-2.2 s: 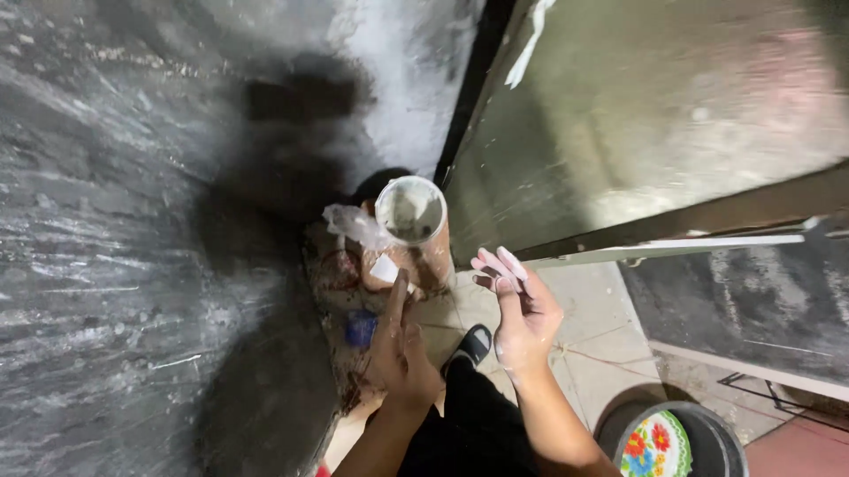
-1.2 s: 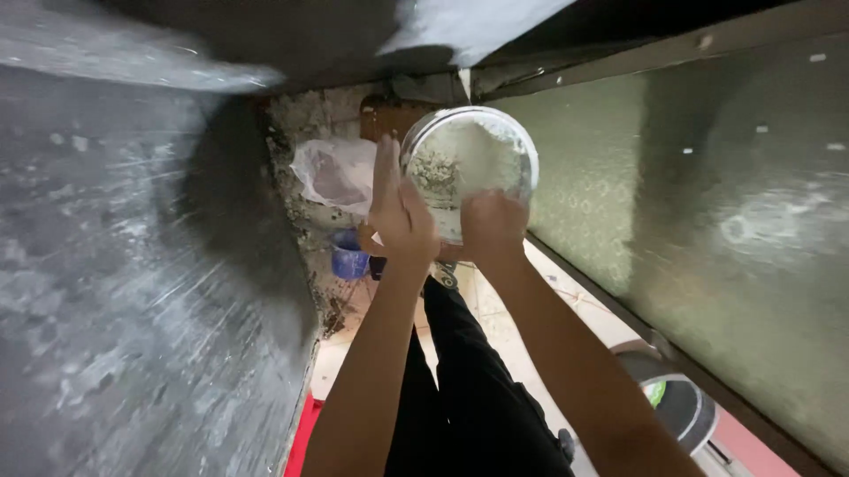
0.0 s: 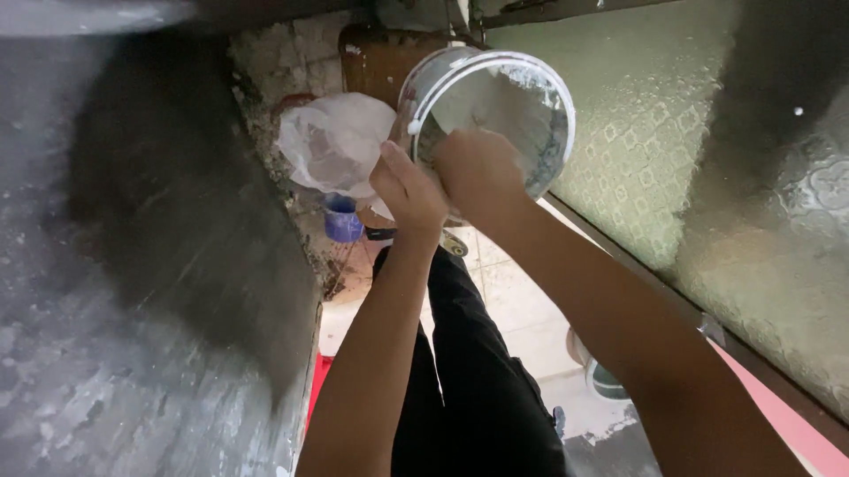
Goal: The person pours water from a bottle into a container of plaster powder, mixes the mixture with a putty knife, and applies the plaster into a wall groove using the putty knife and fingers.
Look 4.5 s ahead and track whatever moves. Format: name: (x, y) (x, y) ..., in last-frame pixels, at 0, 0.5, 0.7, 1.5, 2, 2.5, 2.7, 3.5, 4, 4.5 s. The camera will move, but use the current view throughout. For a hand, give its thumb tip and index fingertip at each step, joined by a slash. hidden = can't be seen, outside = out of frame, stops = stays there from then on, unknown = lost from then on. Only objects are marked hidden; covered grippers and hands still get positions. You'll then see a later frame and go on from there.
white plastic plaster bucket: (487, 130) (480, 136) (475, 143) (489, 129) (482, 132) (485, 127) (487, 135) (493, 132) (485, 139) (478, 139)
dark-handled putty knife: (464, 143) (496, 128) (485, 165) (458, 175) (468, 158) (456, 148) (489, 125) (452, 153) (493, 135) (470, 159)
left hand: (390, 141)/(418, 158) (389, 146)/(415, 160) (387, 152)/(412, 166) (394, 145)/(412, 124) (387, 148)/(410, 135) (384, 147)/(402, 125) (390, 147)/(415, 132) (391, 146)/(417, 153) (390, 156)/(413, 148) (390, 145)/(403, 113)
right hand: (462, 171)/(463, 172) (471, 172)/(476, 173) (481, 177)/(481, 183) (468, 175)/(467, 178) (470, 146)/(467, 168) (466, 183)/(466, 172) (490, 150)/(495, 141) (460, 186)/(463, 181) (479, 174)/(483, 176) (468, 151)/(473, 168)

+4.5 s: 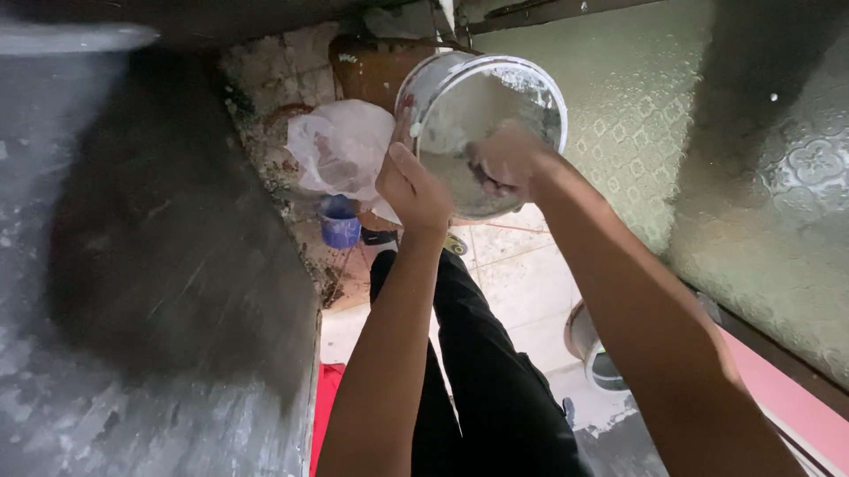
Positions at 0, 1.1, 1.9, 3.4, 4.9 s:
dark-handled putty knife: (471, 155) (463, 146) (469, 137) hidden (461, 154)
left hand: (398, 143)/(407, 112) (402, 163)/(405, 146) (404, 152)/(417, 154) (401, 142)/(413, 148) (400, 147)/(404, 131)
right hand: (469, 147)/(474, 163) (483, 166)/(480, 160) (464, 129)/(480, 135) (474, 153)/(460, 140) (470, 177)/(465, 179)

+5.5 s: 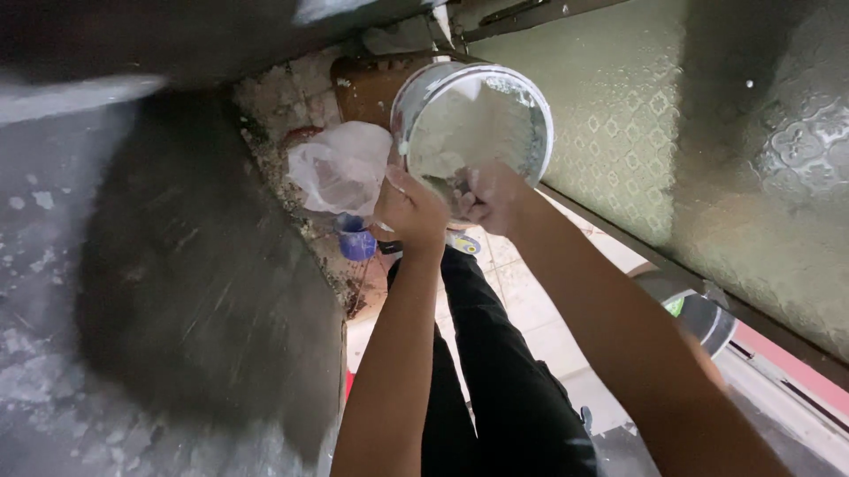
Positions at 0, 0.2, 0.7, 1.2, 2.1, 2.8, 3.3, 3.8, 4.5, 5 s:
dark-handled putty knife: (451, 184) (439, 183) (475, 161) (449, 144) (479, 122) (447, 179) (465, 128) (485, 157) (469, 144) (470, 132)
left hand: (395, 171)/(408, 160) (396, 169)/(399, 150) (399, 166)/(402, 145) (391, 164)/(405, 158) (395, 167)/(396, 142) (388, 168)/(395, 144) (397, 158)/(402, 145) (391, 165)/(398, 147) (396, 164)/(400, 141) (399, 169)/(406, 147)
right hand: (465, 173)/(459, 176) (455, 174)/(452, 181) (473, 152)/(463, 161) (455, 179)/(456, 165) (486, 144)/(487, 134) (458, 171)/(451, 179) (458, 133)/(472, 152) (491, 170)/(507, 189) (477, 158)/(487, 165) (477, 152)/(483, 154)

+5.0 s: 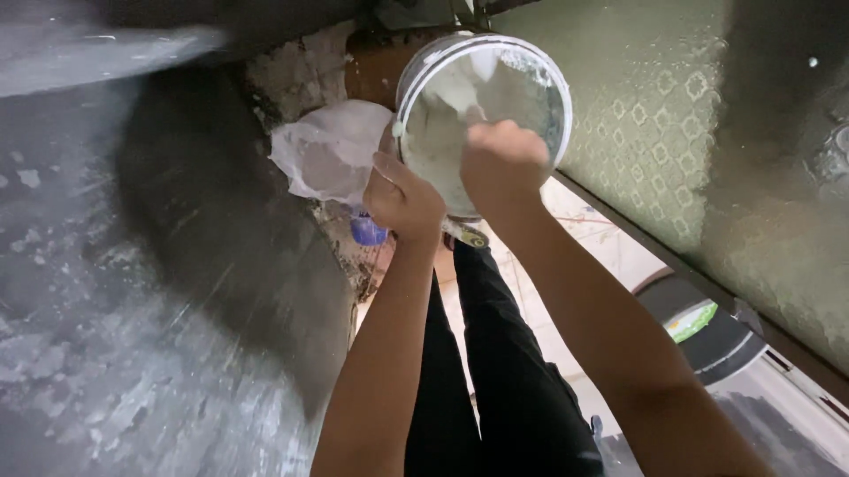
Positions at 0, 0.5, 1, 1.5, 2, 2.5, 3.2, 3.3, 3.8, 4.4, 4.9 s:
dark-handled putty knife: (472, 114) (472, 124) (456, 147) (468, 112) (483, 130) (482, 109) (500, 123) (487, 104) (456, 133) (459, 121) (451, 151)
left hand: (381, 155)/(393, 131) (377, 153)/(398, 135) (373, 152)/(386, 130) (385, 149)/(407, 164) (382, 153)/(375, 128) (393, 182)/(380, 146) (362, 129)/(381, 93) (363, 129)/(375, 93) (360, 137)/(381, 100) (362, 134)/(380, 105) (374, 130)/(388, 96)
right hand: (479, 137)/(486, 139) (483, 149)/(496, 146) (449, 136)/(460, 151) (491, 108)/(469, 104) (486, 168)/(503, 153) (489, 141)/(492, 145) (502, 142)/(506, 144) (496, 129)/(500, 130) (459, 142)/(476, 146) (460, 121)/(479, 128) (462, 168)/(463, 161)

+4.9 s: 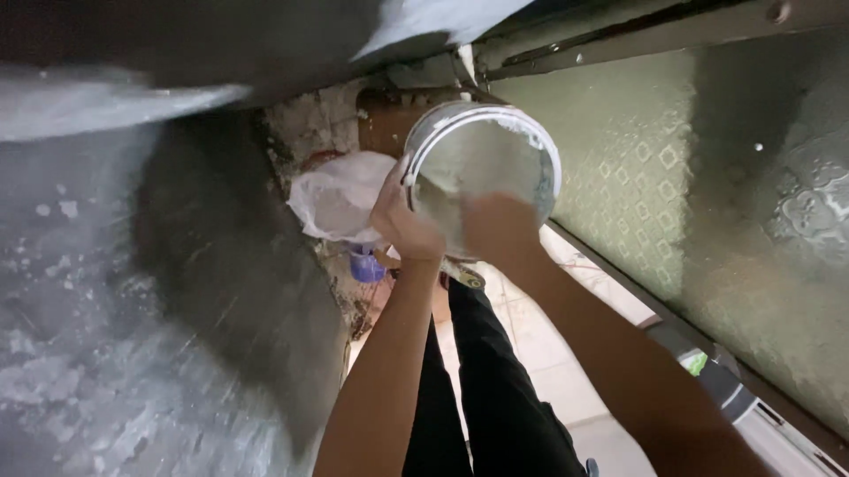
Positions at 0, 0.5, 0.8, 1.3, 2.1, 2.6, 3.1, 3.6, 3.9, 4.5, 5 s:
dark-handled putty knife: (458, 201) (490, 195) (481, 192) (448, 208) (472, 176) (478, 164) (474, 162) (477, 180) (458, 202) (465, 155) (467, 160)
left hand: (392, 182)/(405, 152) (401, 174)/(415, 153) (396, 182)/(412, 156) (396, 176)/(415, 161) (397, 176)/(414, 155) (400, 176)/(418, 156) (399, 173)/(420, 165) (395, 178)/(414, 174) (397, 176)/(413, 169) (398, 173)/(414, 154) (398, 176)/(413, 157)
right hand: (468, 216)/(468, 210) (503, 210)/(505, 211) (465, 221)/(467, 226) (460, 204)/(455, 205) (470, 206)/(478, 197) (481, 187)/(493, 160) (482, 189)/(485, 179) (478, 210)/(479, 212) (458, 207)/(464, 219) (458, 185)/(455, 185) (469, 188)/(469, 182)

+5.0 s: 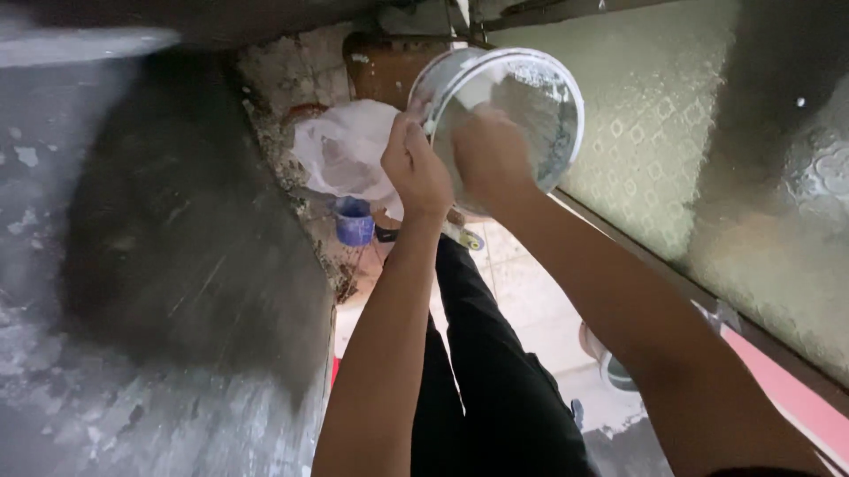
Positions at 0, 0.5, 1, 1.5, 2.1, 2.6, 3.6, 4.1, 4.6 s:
white plastic plaster bucket: (496, 129) (499, 122) (503, 129) (500, 128) (501, 127) (498, 123) (496, 139) (504, 137) (552, 173)
dark-handled putty knife: (479, 109) (484, 116) (491, 129) (469, 147) (498, 131) (487, 125) (471, 148) (517, 160) (538, 239)
left hand: (411, 123)/(427, 101) (408, 119)/(424, 127) (407, 117)/(433, 98) (407, 120)/(427, 97) (409, 124)/(428, 99) (406, 120)/(423, 102) (403, 135)/(426, 114) (396, 139)/(406, 104) (435, 291)/(426, 236)
right hand: (480, 139)/(480, 133) (496, 147)/(496, 139) (492, 157)/(494, 162) (462, 144)/(463, 157) (508, 153)/(511, 133) (482, 158)/(484, 151) (466, 161)/(478, 145) (533, 192)/(518, 187) (561, 258)/(540, 280)

